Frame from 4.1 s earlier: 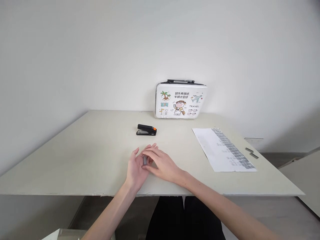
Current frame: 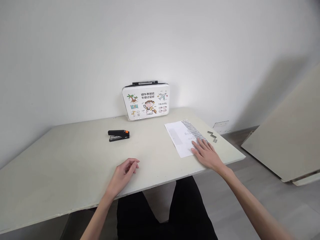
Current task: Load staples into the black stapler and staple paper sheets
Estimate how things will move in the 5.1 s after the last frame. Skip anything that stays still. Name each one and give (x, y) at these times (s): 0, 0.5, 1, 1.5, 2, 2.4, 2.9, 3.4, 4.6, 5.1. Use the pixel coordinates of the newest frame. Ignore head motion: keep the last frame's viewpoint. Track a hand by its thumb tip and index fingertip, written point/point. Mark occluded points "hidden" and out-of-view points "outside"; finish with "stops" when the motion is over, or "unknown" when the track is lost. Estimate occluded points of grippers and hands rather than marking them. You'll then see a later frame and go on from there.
black stapler with orange button: (118, 135) (118, 135) (118, 135) (118, 135) (118, 135) (118, 135) (118, 135) (124, 130) (171, 153) (171, 154)
printed white paper sheets: (186, 137) (151, 163) (113, 176) (105, 176) (103, 174) (105, 172) stops
left hand: (137, 163)/(139, 165) (147, 160)/(148, 154) (126, 170)/(127, 157) (103, 165)/(105, 153) (98, 166)/(97, 158) (98, 166)/(98, 158) (114, 140)/(114, 134) (122, 131)/(121, 128) (164, 159)/(159, 159) (152, 163)/(149, 161)
right hand: (193, 150)/(192, 142) (155, 179)/(155, 166) (177, 151)/(175, 149) (178, 152)/(176, 152) (180, 152)/(177, 153) (180, 151)/(178, 152) (180, 151)/(178, 152) (181, 149)/(178, 150) (181, 147)/(177, 151) (175, 156)/(176, 150)

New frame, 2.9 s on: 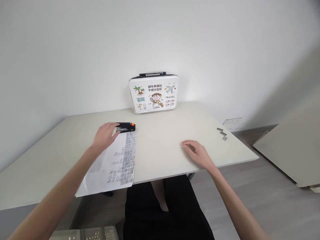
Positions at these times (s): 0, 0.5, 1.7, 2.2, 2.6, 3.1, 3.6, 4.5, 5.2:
black stapler with orange button: (126, 127) (129, 122) (175, 147) stops
silver staple strip: hidden hidden (129, 123) (129, 123) (127, 124) (152, 136) (156, 149) (158, 151) (159, 151)
left hand: (119, 131)/(119, 126) (127, 123)/(126, 120) (168, 153)/(163, 153) (155, 156)/(153, 153) (130, 124)/(127, 123) (150, 137)/(152, 136) (155, 149)/(156, 150) (158, 151)/(158, 151) (158, 152)/(158, 152)
right hand: (185, 146)/(182, 147) (186, 144)/(183, 144) (186, 142)/(182, 145) (180, 150)/(180, 145) stops

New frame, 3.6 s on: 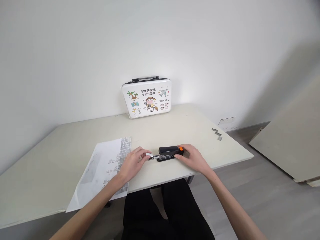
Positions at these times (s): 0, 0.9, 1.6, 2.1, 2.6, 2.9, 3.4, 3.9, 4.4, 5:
printed white paper sheets: (103, 171) (103, 171) (103, 171) (103, 171) (103, 171) (103, 171) (122, 163) (135, 153) (136, 152) (139, 152)
left hand: (150, 155)/(152, 156) (153, 157)/(154, 156) (154, 158)/(154, 158) (152, 164)/(153, 163) (164, 161)/(160, 158) (132, 180)/(136, 163) (138, 181)/(137, 159) (157, 169)/(158, 155) (158, 162)/(161, 156) (165, 163)/(163, 156)
right hand: (176, 154)/(177, 149) (176, 155)/(177, 149) (176, 155)/(177, 149) (177, 155)/(177, 149) (177, 156)/(177, 151) (177, 156)/(177, 151) (177, 157)/(177, 152) (178, 158)/(178, 152) (171, 145)/(170, 148) (166, 147)/(167, 150)

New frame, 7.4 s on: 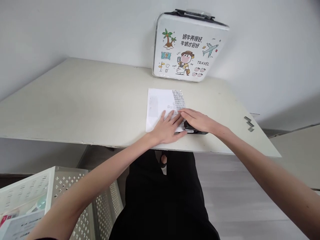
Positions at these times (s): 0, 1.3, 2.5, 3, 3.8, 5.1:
black stapler with orange button: (194, 128) (194, 129) (194, 124) (210, 126) (238, 114) (182, 120)
printed white paper sheets: (166, 110) (166, 111) (164, 109) (164, 110) (220, 109) (218, 112)
left hand: (188, 133)/(186, 116) (188, 133)/(186, 116) (184, 135)/(179, 116) (150, 119)/(149, 107) (209, 116)/(202, 106) (150, 111)/(151, 110)
right hand: (183, 113)/(178, 113) (183, 112)/(178, 114) (196, 111)/(191, 125) (209, 133)/(210, 128) (230, 122)/(226, 120) (193, 117)/(183, 118)

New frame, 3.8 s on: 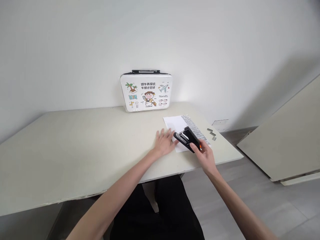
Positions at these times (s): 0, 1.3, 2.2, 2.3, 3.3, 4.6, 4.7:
black stapler with orange button: (189, 139) (150, 154) (137, 167) (136, 167) (135, 136) (121, 122) (121, 122)
silver staple strip: hidden hidden hidden (125, 164) (108, 165) (151, 145) (175, 137)
left hand: (179, 140)/(174, 131) (123, 152)/(125, 150) (120, 154)/(129, 152) (121, 155)/(128, 152) (110, 156)/(112, 153) (128, 149)/(134, 149) (133, 154)/(135, 153)
right hand: (192, 144)/(192, 141) (161, 147)/(157, 148) (151, 169)/(137, 173) (151, 170)/(137, 174) (135, 138)/(140, 135) (153, 146)/(152, 147) (177, 138)/(175, 138)

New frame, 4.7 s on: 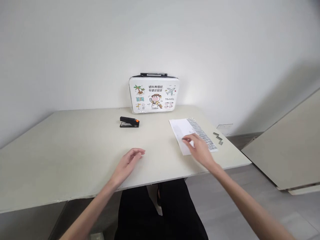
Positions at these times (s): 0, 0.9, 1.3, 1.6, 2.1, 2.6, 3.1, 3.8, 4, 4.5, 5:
black stapler with orange button: (130, 122) (130, 122) (130, 122) (130, 122) (130, 122) (130, 122) (130, 122) (123, 125) stops
printed white paper sheets: (191, 135) (193, 136) (171, 150) (148, 162) (128, 167) (129, 167) (129, 167) (129, 167) (129, 167) (127, 166) (128, 161)
silver staple strip: (183, 139) (212, 135) (212, 135) (212, 135) (212, 135) hidden hidden hidden (133, 130) stops
pair of silver staple strips: (218, 136) (218, 136) (218, 136) (218, 136) (218, 136) (171, 126) (142, 126) (135, 130) stops
left hand: (143, 154)/(144, 154) (140, 158)/(140, 160) (145, 160)/(144, 155) (141, 165)/(139, 153) (120, 167)/(120, 151) (120, 170)/(122, 156) (120, 170)/(122, 157) (120, 169)/(121, 158) (119, 169)/(121, 157) (119, 168)/(120, 156) (119, 162)/(120, 154)
right hand: (185, 140)/(183, 141) (188, 152)/(187, 143) (167, 173)/(165, 158) (179, 166)/(178, 148) (209, 138)/(222, 133) (169, 127)/(168, 124) (142, 127)/(140, 125) (131, 134)/(130, 130) (133, 134)/(131, 130) (160, 133)/(158, 131) (179, 153)/(175, 151)

